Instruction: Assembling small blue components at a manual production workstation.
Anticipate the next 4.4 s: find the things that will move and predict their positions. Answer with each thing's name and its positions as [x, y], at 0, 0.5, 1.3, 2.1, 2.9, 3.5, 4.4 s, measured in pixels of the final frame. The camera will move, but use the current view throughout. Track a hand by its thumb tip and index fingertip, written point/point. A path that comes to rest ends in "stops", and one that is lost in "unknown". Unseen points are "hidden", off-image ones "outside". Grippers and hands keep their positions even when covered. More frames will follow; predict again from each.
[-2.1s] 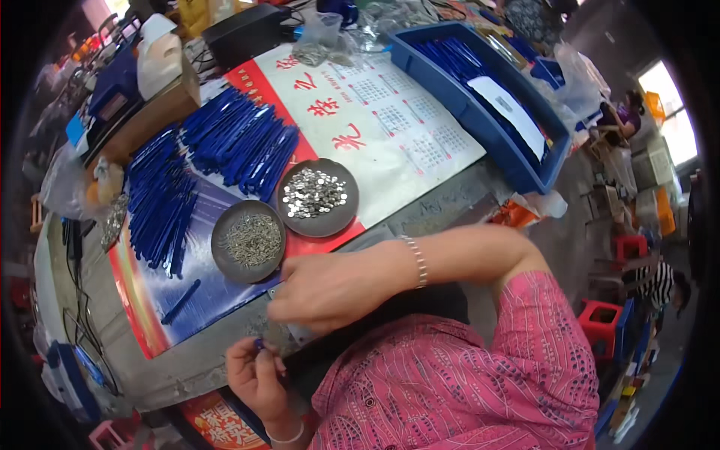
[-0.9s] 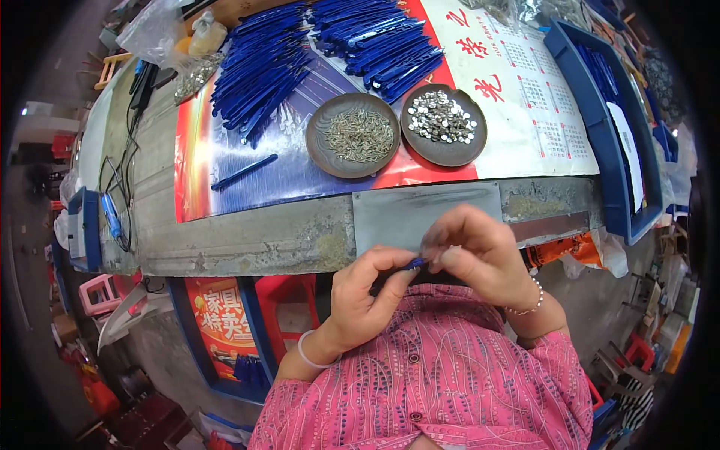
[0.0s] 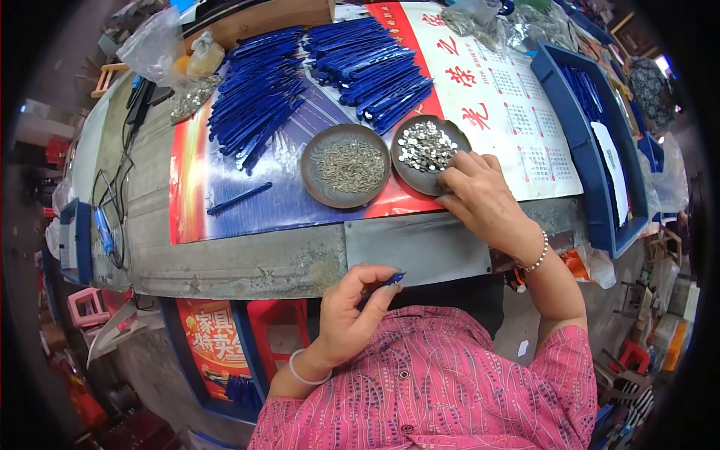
blue plastic stick: [394, 279] [401, 265] [404, 272] [426, 285] [408, 265] [405, 281] [422, 270]
left hand: [389, 289]/[390, 272] [395, 281]/[400, 256] [399, 290]/[396, 272] [415, 301]/[425, 279] [401, 286]/[403, 260] [397, 290]/[390, 279] [420, 299]/[410, 290]
right hand: [448, 200]/[448, 183] [410, 284]/[416, 276] [404, 280]/[414, 267] [419, 303]/[428, 284] [397, 262]/[414, 261] [408, 252]/[461, 181] [416, 283]/[437, 287]

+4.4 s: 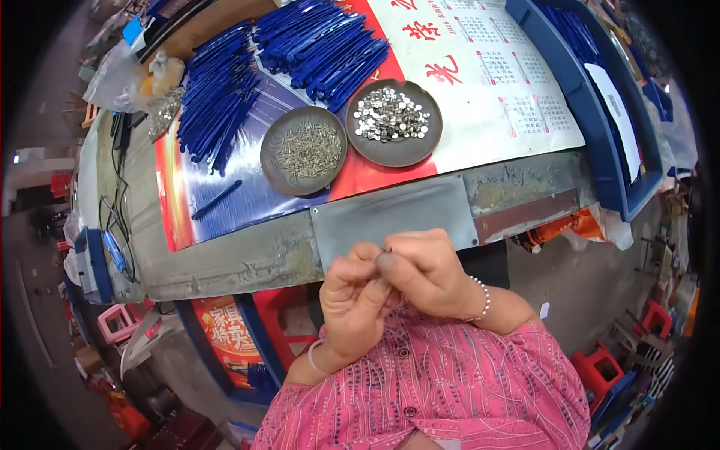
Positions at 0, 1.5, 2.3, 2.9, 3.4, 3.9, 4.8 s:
blue plastic stick: [385, 253] [383, 200] [386, 245] [367, 256] [364, 262] [365, 264] [348, 279]
left hand: [386, 284]/[374, 275] [421, 212]/[428, 200] [378, 270]/[376, 246] [366, 282]/[356, 262] [364, 285]/[354, 266] [368, 282]/[357, 264] [345, 301]/[335, 287]
right hand: [376, 269]/[404, 270] [476, 232]/[478, 230] [379, 259]/[387, 248] [358, 263]/[375, 254] [367, 264]/[375, 258] [368, 258]/[374, 262] [350, 282]/[350, 279]

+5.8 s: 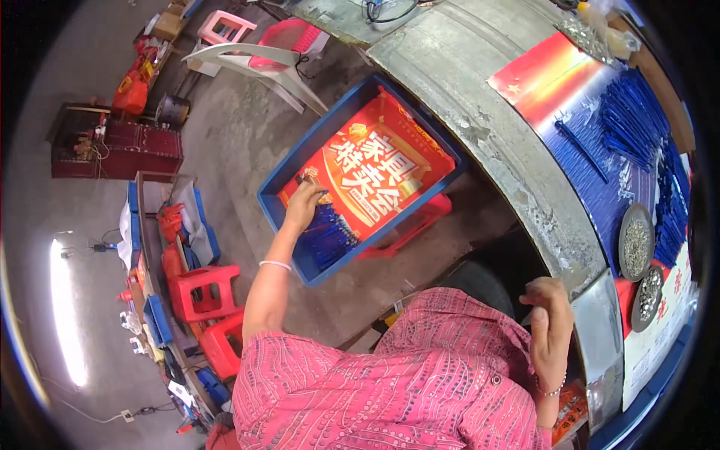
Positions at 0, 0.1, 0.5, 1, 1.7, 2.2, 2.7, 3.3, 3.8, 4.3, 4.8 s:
blue plastic stick: hidden hidden hidden hidden hidden hidden [588, 333] [579, 332] [576, 309] [574, 321] [579, 362]
left hand: [322, 193]/[324, 188] [320, 197]/[321, 192] [318, 201]/[318, 198] [356, 165]/[360, 159] [600, 165]/[610, 155] [614, 150]/[617, 141] [571, 322]/[584, 315] [573, 338]/[580, 329] [570, 313]/[576, 303] [569, 318]/[578, 310] [564, 356]/[582, 352]
right hand: [542, 305]/[538, 294] [530, 308]/[531, 298] [506, 322]/[516, 309] [501, 333]/[513, 319] [524, 355]/[535, 344] [519, 350]/[531, 343] [597, 350]/[607, 337] [638, 280]/[645, 271] [645, 253]/[648, 252] [642, 274]/[644, 265] [590, 362]/[594, 350]

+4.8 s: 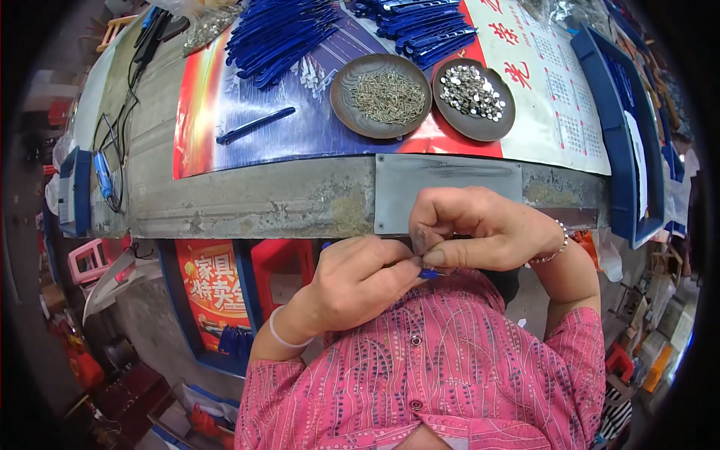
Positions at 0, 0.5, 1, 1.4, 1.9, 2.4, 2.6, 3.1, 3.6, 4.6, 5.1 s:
blue plastic stick: [425, 273] [432, 282] [444, 295] [430, 269] [415, 238] [421, 219] [432, 216] [444, 229] [447, 228] [426, 240] [433, 232]
thin metal pin: [438, 272] hidden hidden hidden [431, 230] [434, 206] [442, 200] hidden hidden hidden hidden
left hand: [415, 277]/[416, 264] [420, 285]/[418, 274] [428, 299]/[423, 287] [420, 260]/[423, 238] [414, 246]/[410, 230] [416, 234]/[418, 213] [426, 234]/[430, 206] [435, 249]/[443, 221] [437, 246]/[438, 224] [423, 258]/[415, 239] [426, 252]/[413, 241]
right hand: [431, 265]/[426, 247] [435, 279]/[429, 259] [444, 295]/[434, 281] [446, 272]/[432, 254] [507, 148]/[507, 123] [490, 208]/[497, 197] [449, 241]/[458, 232] [447, 238]/[458, 224] [443, 234]/[455, 223] [441, 237]/[508, 160] [430, 238]/[460, 209]

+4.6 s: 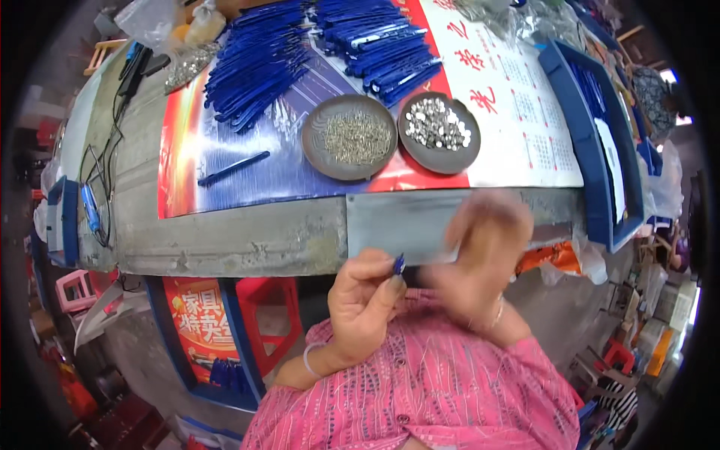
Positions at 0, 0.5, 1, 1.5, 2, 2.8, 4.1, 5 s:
blue plastic stick: [398, 265] [404, 257] [425, 266] [433, 229] [419, 196] [421, 198] [411, 281] [412, 279]
left hand: [397, 282]/[388, 266] [399, 276]/[385, 268] [417, 280]/[406, 271] [417, 232]/[421, 214] [453, 201]/[466, 192] [455, 211]/[468, 201] [411, 255]/[425, 247] [413, 255]/[421, 247]
right hand: [412, 262]/[472, 183] [401, 264]/[428, 234] [415, 270]/[435, 270] [507, 206]/[506, 209] [519, 216]/[510, 217] [507, 214]/[506, 217] [439, 232]/[442, 235] [435, 234]/[439, 236]

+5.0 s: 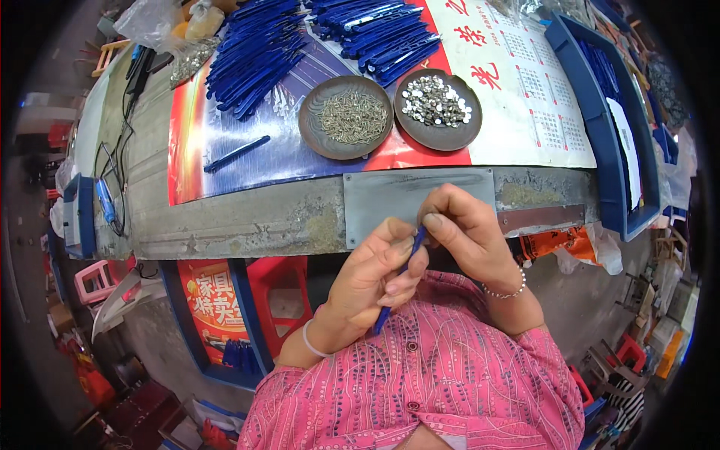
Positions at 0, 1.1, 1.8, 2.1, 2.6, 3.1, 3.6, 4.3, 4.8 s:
blue plastic stick: [405, 267] [417, 231] [410, 239] [407, 242] [409, 237] [406, 244] [407, 244] [230, 340] [231, 343]
left hand: [405, 242]/[414, 234] [405, 258]/[399, 232] [399, 261]/[395, 233] [397, 265]/[392, 241] [401, 262]/[396, 241] [394, 265]/[392, 238] [384, 270]/[384, 249] [229, 341]/[226, 336] [231, 344]/[228, 340]
right hand: [430, 221]/[434, 224] [405, 232]/[420, 230] [405, 239]/[414, 236] [411, 246]/[418, 240] [413, 236]/[420, 232] [398, 241]/[410, 238] [404, 235]/[407, 240] [308, 307]/[322, 283] [330, 315]/[337, 290]

